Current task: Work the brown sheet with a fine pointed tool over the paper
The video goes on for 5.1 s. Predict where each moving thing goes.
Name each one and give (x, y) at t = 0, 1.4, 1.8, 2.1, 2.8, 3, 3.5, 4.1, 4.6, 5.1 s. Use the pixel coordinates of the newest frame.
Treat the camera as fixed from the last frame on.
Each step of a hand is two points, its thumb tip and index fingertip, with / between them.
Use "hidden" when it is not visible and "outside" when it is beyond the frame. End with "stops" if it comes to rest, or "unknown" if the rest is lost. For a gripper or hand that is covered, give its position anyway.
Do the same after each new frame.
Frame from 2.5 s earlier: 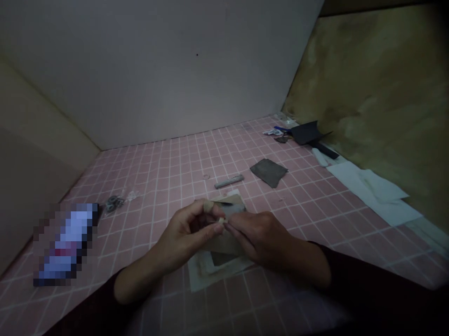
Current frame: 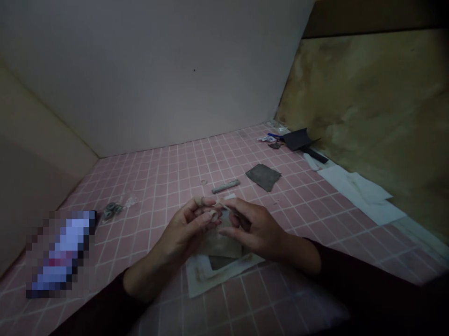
small cream ring: (214, 215) (222, 216) (218, 230) (218, 235) (223, 239) (224, 239) (226, 235) (226, 246) (224, 239) (223, 243)
thin pointed tool with red handle: (237, 215) (242, 211) (241, 219) (241, 223) (239, 224) (242, 227) (246, 223) (245, 234) (242, 228) (241, 231)
left hand: (214, 215)/(213, 205) (201, 238)/(218, 224) (240, 329)/(234, 301) outside/(236, 311) (244, 309)/(228, 295) (246, 325)/(226, 302) outside/(234, 310) outside/(244, 316) outside/(254, 307) outside/(234, 321)
right hand: (220, 233)/(218, 211) (223, 222)/(220, 216) (224, 237)/(217, 227) (224, 243)/(215, 232) (225, 252)/(221, 238) (225, 253)/(221, 242) (228, 246)/(227, 239) (227, 257)/(217, 250) (227, 250)/(225, 240) (227, 255)/(221, 246)

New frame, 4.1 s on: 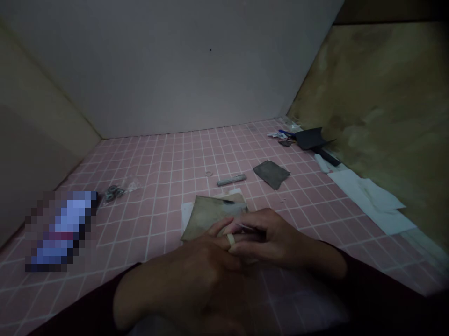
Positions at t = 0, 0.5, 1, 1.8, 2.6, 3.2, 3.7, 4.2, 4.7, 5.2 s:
small cream ring: (231, 240) (230, 234) (230, 237) (230, 232) (234, 216) (224, 221) (214, 209) stops
thin pointed tool with red handle: (253, 231) (249, 224) (248, 227) (246, 221) (250, 225) (243, 226) (245, 222) (243, 226) (245, 229) (247, 228)
left hand: outside/(245, 312) outside/(258, 305) outside/(238, 317) (248, 328)/(251, 293) (231, 234)/(235, 210) (230, 230)/(228, 219) (217, 215)/(215, 212) (216, 216)/(218, 211) (223, 218)/(215, 217) (217, 215)/(220, 211)
right hand: (232, 252)/(222, 243) (232, 244)/(229, 235) (233, 249)/(226, 240) (230, 243)/(228, 239) (240, 216)/(233, 223) (232, 219)/(233, 231) (235, 207)/(227, 218) (233, 213)/(227, 228) (232, 213)/(234, 235) (232, 209)/(241, 245)

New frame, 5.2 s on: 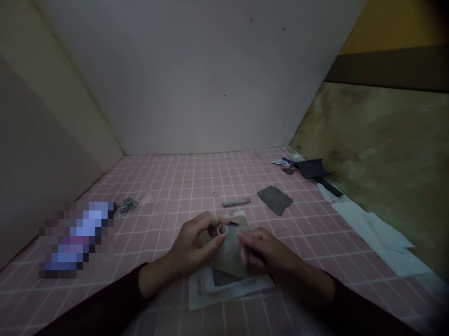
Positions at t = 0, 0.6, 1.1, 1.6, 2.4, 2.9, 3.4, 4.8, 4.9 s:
small cream ring: (222, 230) (216, 233) (217, 238) (219, 240) (217, 237) (217, 237) (218, 238) (223, 246) (223, 248)
thin pointed tool with red handle: (251, 251) (253, 248) (250, 241) (245, 228) (245, 235) (250, 230) (250, 233) (232, 248) (233, 256)
left hand: (223, 235)/(226, 231) (217, 240)/(217, 239) (216, 244)/(219, 241) (219, 243)/(218, 242) (217, 243)/(219, 240) (217, 242)/(219, 240) (218, 243)/(220, 239) (222, 253)/(222, 248) (222, 255)/(224, 249)
right hand: (237, 230)/(245, 268) (240, 233)/(231, 249) (239, 234)/(237, 254) (248, 230)/(257, 244) (262, 242)/(257, 246) (264, 239)/(257, 240) (252, 237)/(258, 245) (243, 258)/(235, 261) (237, 259)/(243, 275)

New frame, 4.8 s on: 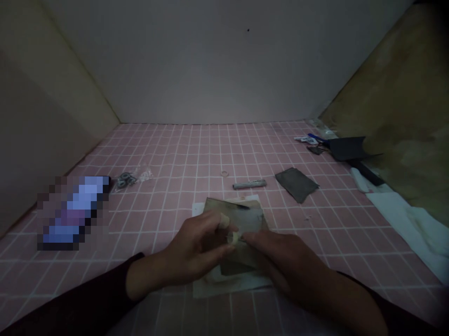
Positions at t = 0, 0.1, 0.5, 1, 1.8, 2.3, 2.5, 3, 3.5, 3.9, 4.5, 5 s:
small cream ring: (234, 238) (235, 241) (234, 244) (235, 245) (237, 246) (237, 246) (235, 244) (236, 244) (235, 241) hidden hidden hidden
thin pointed tool with red handle: (243, 239) (244, 249) (245, 241) (245, 242) (246, 250) (244, 248) (243, 247) (245, 240) (245, 240) (245, 257) stops
left hand: (232, 246)/(233, 241) (233, 249)/(235, 243) (236, 254)/(233, 250) (236, 257)/(233, 252) (238, 257)/(235, 255) (241, 258)/(241, 252) (237, 254)/(238, 248) (238, 253)/(238, 245) (238, 254)/(237, 247) (236, 258)/(240, 257) (238, 256)/(240, 252) (236, 255)/(239, 252)
right hand: (257, 252)/(246, 254) (250, 254)/(255, 271) (263, 251)/(254, 259) (258, 252)/(255, 263) (255, 255)/(256, 269) (261, 256)/(243, 253) (254, 255)/(249, 265) (260, 253)/(248, 255) (260, 251)/(249, 255) (247, 259)/(260, 280) (248, 255)/(257, 276) (247, 258)/(256, 279)

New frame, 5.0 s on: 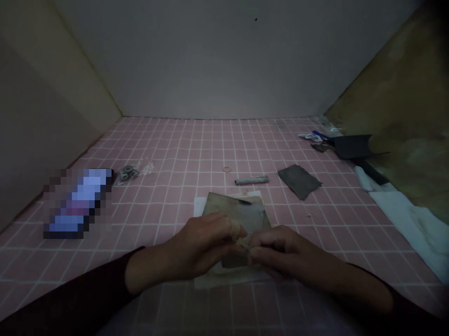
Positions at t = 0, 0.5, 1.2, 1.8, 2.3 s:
thin pointed tool with red handle: (248, 248) (247, 247) (245, 234) stops
right hand: (249, 251)/(258, 273) (250, 250)/(263, 270) (264, 245)/(251, 246) (261, 246)/(249, 246) (258, 247)/(252, 253)

